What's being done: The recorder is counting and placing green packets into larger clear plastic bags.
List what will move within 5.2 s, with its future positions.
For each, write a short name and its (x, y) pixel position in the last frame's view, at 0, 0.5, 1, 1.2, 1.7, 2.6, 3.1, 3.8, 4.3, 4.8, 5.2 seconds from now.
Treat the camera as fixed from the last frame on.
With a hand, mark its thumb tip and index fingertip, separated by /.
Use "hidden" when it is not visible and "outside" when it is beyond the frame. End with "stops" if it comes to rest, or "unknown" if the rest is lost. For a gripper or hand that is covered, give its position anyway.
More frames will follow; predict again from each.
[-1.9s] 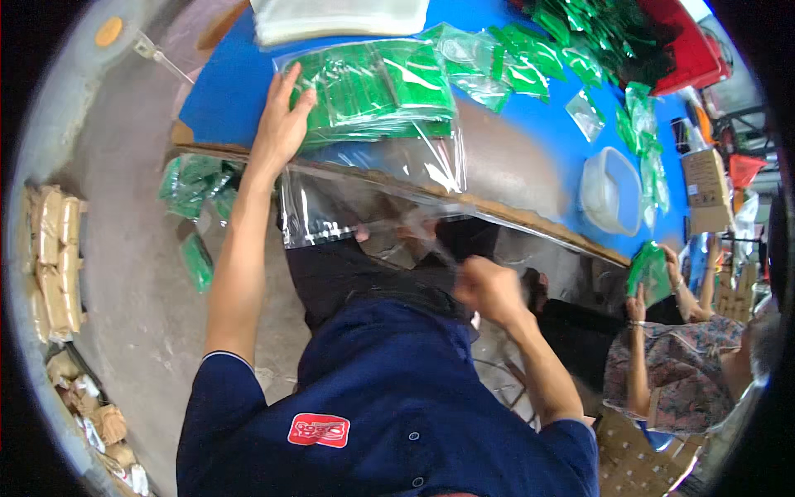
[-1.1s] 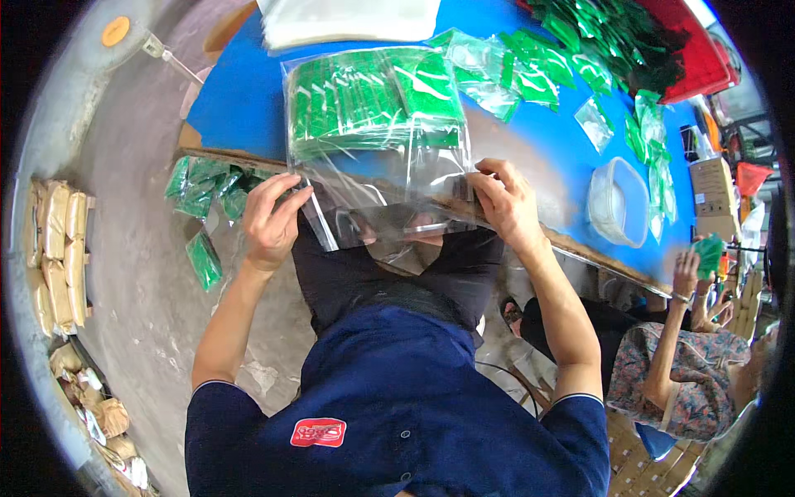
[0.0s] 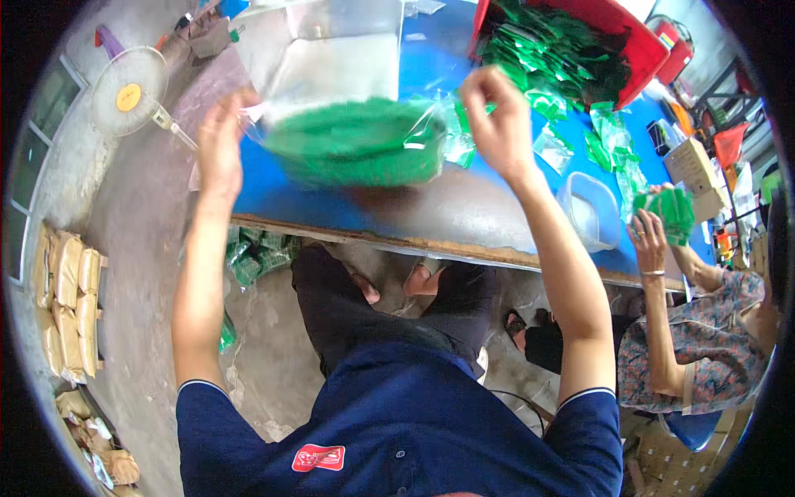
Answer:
clear bag filled with green packets: (355, 142) (363, 164) (356, 203) (357, 213) (354, 215) (252, 314) (206, 271) (221, 302) stops
stack of green packets: (665, 214) (665, 214) (665, 214) (665, 214) (665, 214) (665, 214) (610, 194) (431, 163) (419, 176) (424, 177) (475, 245)
left hand: (228, 97)/(241, 91) (252, 102)/(264, 103) (253, 201)/(259, 212) (262, 216)/(270, 235) (305, 183)/(282, 162) (253, 302)/(269, 287) (216, 282)/(222, 287) (417, 215)/(409, 149) (405, 218)/(382, 141) (408, 224)/(401, 170) (407, 234)/(417, 213)
right hand: (469, 84)/(473, 87) (473, 90)/(471, 95) (449, 178)/(446, 201) (441, 201)/(438, 227) (404, 176)/(423, 157) (501, 196)/(563, 176) (614, 195)/(617, 199) (419, 220)/(438, 162) (407, 223)/(427, 165) (408, 225)/(430, 176) (468, 176)/(416, 206)

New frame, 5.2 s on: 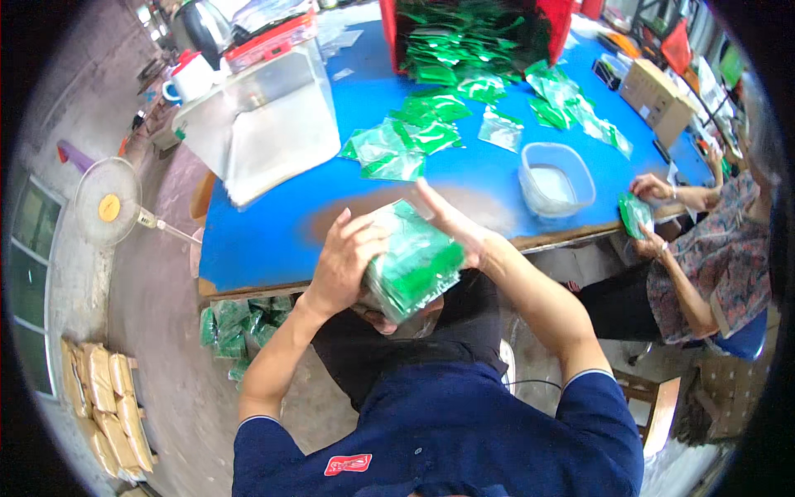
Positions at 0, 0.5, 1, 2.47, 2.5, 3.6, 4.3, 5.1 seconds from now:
stack of green packets: (412, 260) (427, 248) (476, 219) (462, 210) (455, 212) (413, 229) (384, 242) (374, 255)
clear plastic bag: hidden hidden (289, 140) (302, 189) (303, 197) (379, 228) (413, 254) (399, 283)
left hand: (382, 263)/(382, 242) (382, 237)/(402, 216) (290, 158)/(280, 162) (293, 155)/(287, 159) (298, 161)/(292, 167) (373, 172)/(371, 169) (300, 215)/(304, 211) (319, 236)/(345, 236)
right hand: (421, 191)/(386, 234) (431, 225)/(419, 224) (509, 205)/(490, 202) (486, 195)/(472, 190) (476, 197)/(465, 190) (383, 209)/(383, 211) (387, 215)/(381, 218) (436, 231)/(392, 235)

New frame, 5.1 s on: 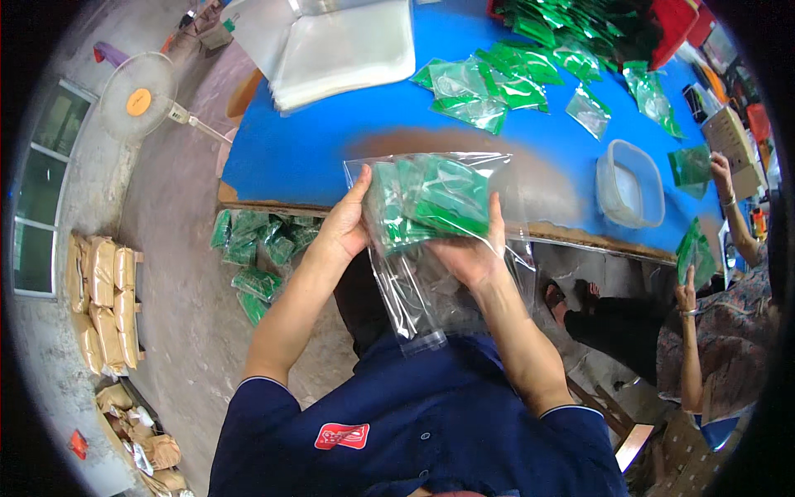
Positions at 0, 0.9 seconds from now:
stack of green packets: (429, 201) (412, 190)
clear plastic bag: (441, 236) (419, 224)
left hand: (365, 162)/(393, 169) (360, 166)/(372, 168)
right hand: (496, 192)/(446, 181) (470, 198)/(446, 194)

